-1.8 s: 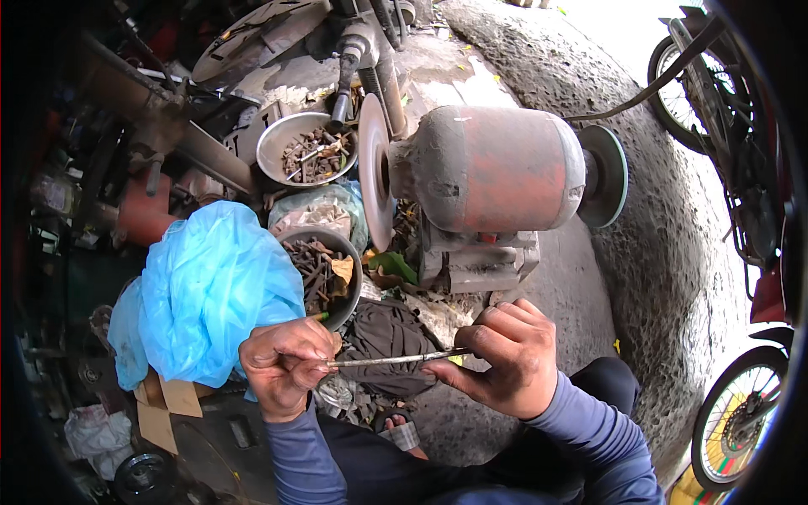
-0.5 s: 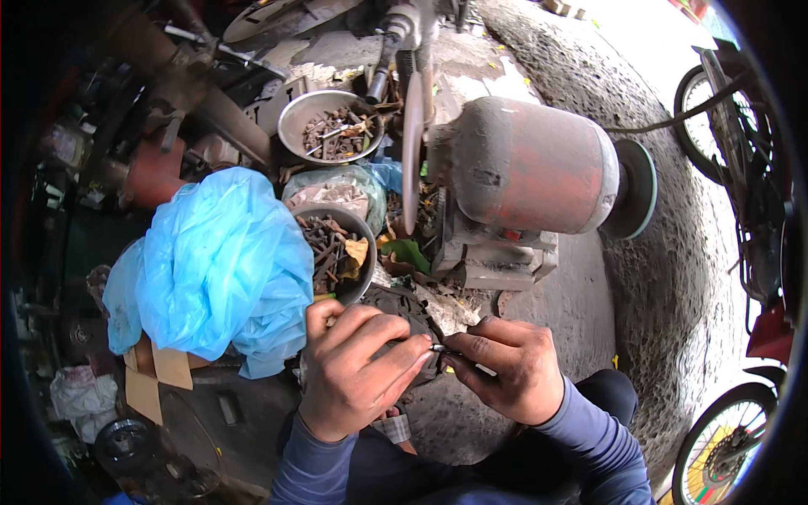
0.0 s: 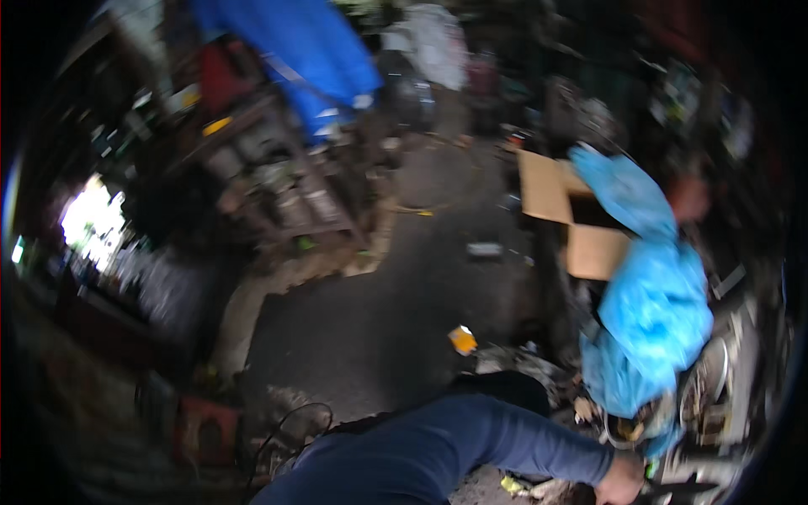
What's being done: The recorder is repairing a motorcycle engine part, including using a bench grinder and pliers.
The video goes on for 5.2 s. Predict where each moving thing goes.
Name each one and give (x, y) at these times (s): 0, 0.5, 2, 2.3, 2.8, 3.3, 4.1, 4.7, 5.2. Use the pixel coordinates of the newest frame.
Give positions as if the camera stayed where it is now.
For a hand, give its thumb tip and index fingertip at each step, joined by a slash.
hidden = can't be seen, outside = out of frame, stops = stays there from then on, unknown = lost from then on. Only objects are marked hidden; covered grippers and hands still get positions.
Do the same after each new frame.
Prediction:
left hand: (609, 498)/(613, 489) (590, 500)/(594, 491) (655, 447)/(661, 440) stops
right hand: outside/(590, 504) outside (637, 489)/outside stops

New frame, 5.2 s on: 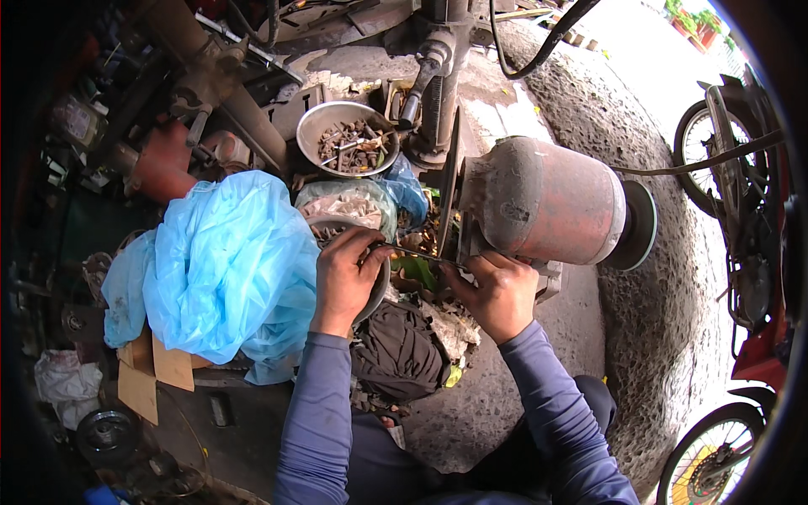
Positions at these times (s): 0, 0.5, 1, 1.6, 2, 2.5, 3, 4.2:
long thin metal rod: (420, 254) (418, 254) (418, 254) (415, 288) (416, 300) (415, 261) stops
left hand: (386, 249)/(378, 238) (385, 248)/(378, 239) (384, 249)/(377, 237) (383, 285)/(370, 274) (376, 300)/(365, 288) (381, 260)/(371, 250) (381, 254)/(370, 242) (383, 252)/(372, 241)
right hand: (451, 271)/(473, 275) (449, 270)/(467, 269) (449, 271)/(462, 261) (461, 297)/(479, 288) (463, 306)/(483, 298) (447, 275)/(471, 276) (451, 270)/(474, 273) (454, 270)/(473, 272)

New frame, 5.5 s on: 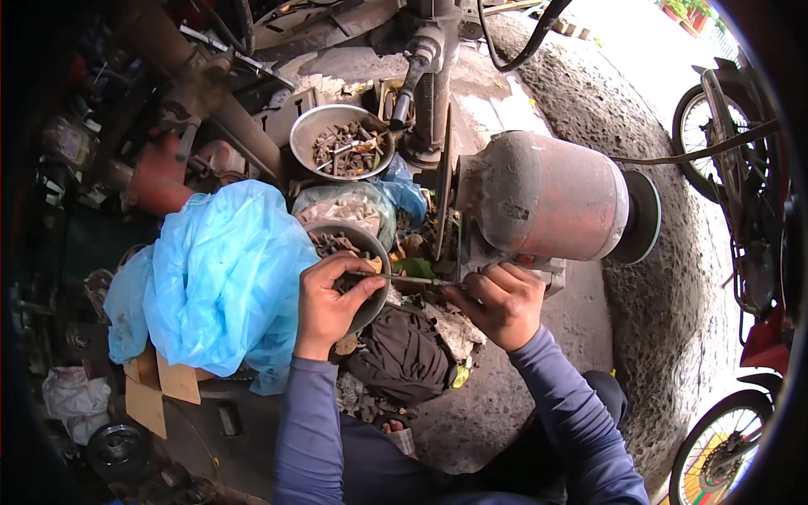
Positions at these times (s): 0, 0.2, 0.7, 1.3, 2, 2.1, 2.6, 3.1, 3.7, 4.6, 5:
long thin metal rod: (410, 280) (411, 264) (413, 259) (415, 260) (414, 265) (412, 263) (414, 258) (414, 259) (415, 258) (415, 260) (407, 283)
left hand: (380, 283)/(370, 273) (380, 266)/(370, 254) (383, 258)/(371, 249) (385, 258)/(373, 249) (379, 269)/(368, 254) (378, 264)/(368, 252) (378, 260)/(370, 245) (380, 259)/(371, 244) (381, 260)/(372, 244) (379, 261)/(370, 251) (375, 290)/(362, 276)
right hand: (456, 293)/(475, 287) (451, 279)/(474, 280) (452, 275)/(474, 277) (458, 275)/(479, 276) (449, 280)/(471, 279) (449, 277)/(472, 277) (451, 274)/(473, 276) (453, 274)/(473, 275) (453, 272)/(474, 274) (453, 280)/(472, 275) (458, 292)/(473, 281)

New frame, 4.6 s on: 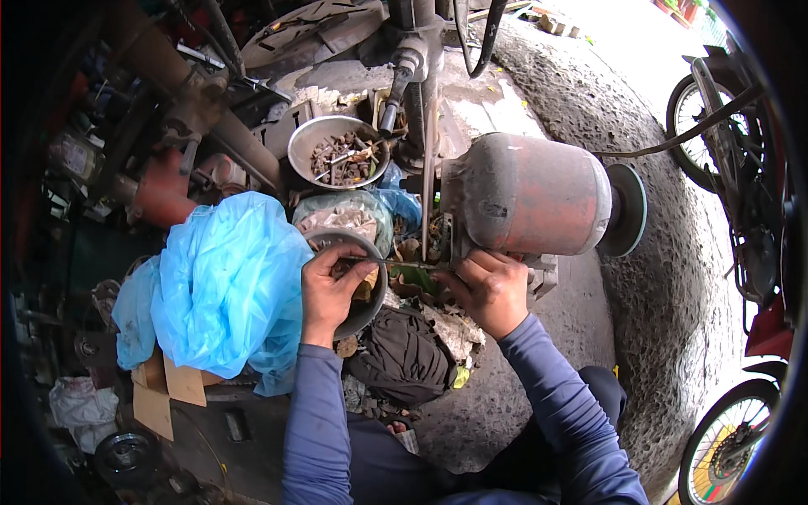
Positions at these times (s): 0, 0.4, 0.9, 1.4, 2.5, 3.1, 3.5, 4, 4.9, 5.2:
long thin metal rod: (407, 263) (399, 284) (404, 269) (402, 262) (398, 274) (403, 263) (403, 263) (401, 281) (391, 414) hidden
left hand: (373, 265)/(365, 256) (369, 292)/(356, 279) (371, 274)/(358, 262) (371, 262)/(360, 249) (368, 278)/(355, 267) (370, 266)/(358, 250) (372, 268)/(359, 252) (368, 288)/(354, 273) (338, 382)/(331, 355) unknown

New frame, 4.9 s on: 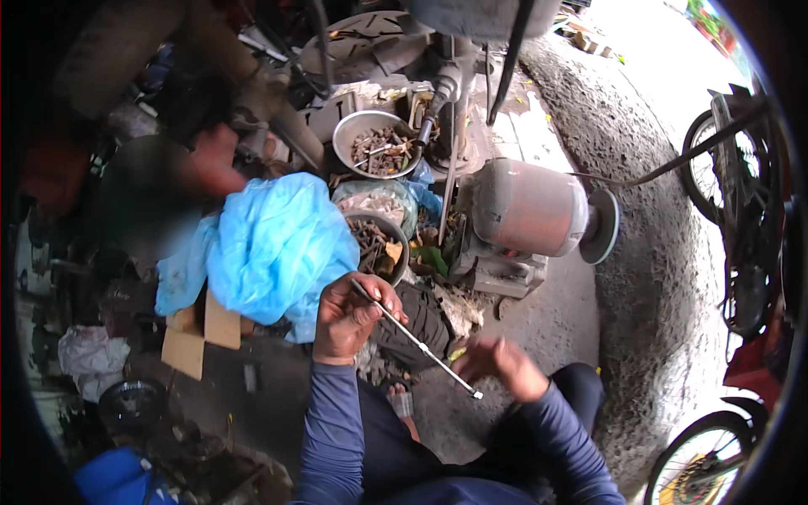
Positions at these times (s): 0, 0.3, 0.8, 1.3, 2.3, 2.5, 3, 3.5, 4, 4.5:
long thin metal rod: (415, 340) outside hidden hidden hidden hidden hidden hidden hidden hidden
left hand: (384, 312)/(382, 294) outside unknown
right hand: (493, 335)/(473, 343) outside unknown

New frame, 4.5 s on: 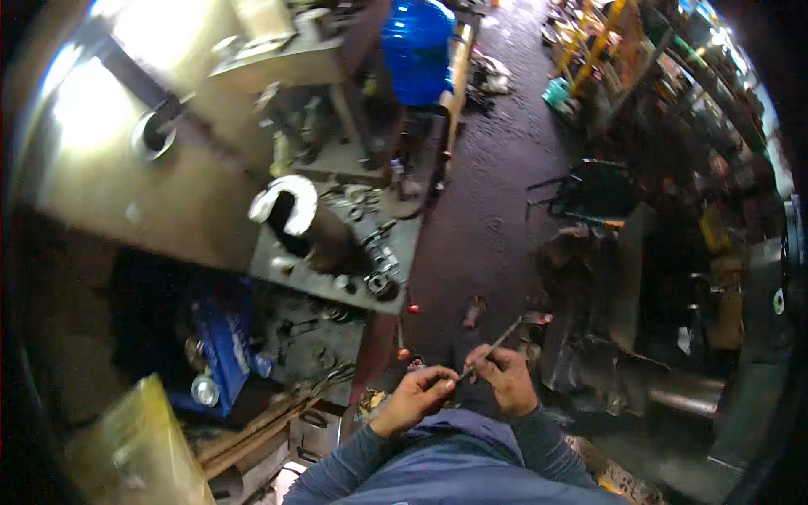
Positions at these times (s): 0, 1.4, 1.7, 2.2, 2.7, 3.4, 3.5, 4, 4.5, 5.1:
long thin metal rod: (486, 351) outside outside outside outside outside outside outside outside outside
left hand: (454, 381)/(461, 378) outside/(557, 2) outside outside outside outside outside outside outside outside
right hand: (479, 359)/(472, 364) outside outside outside outside outside outside outside outside outside

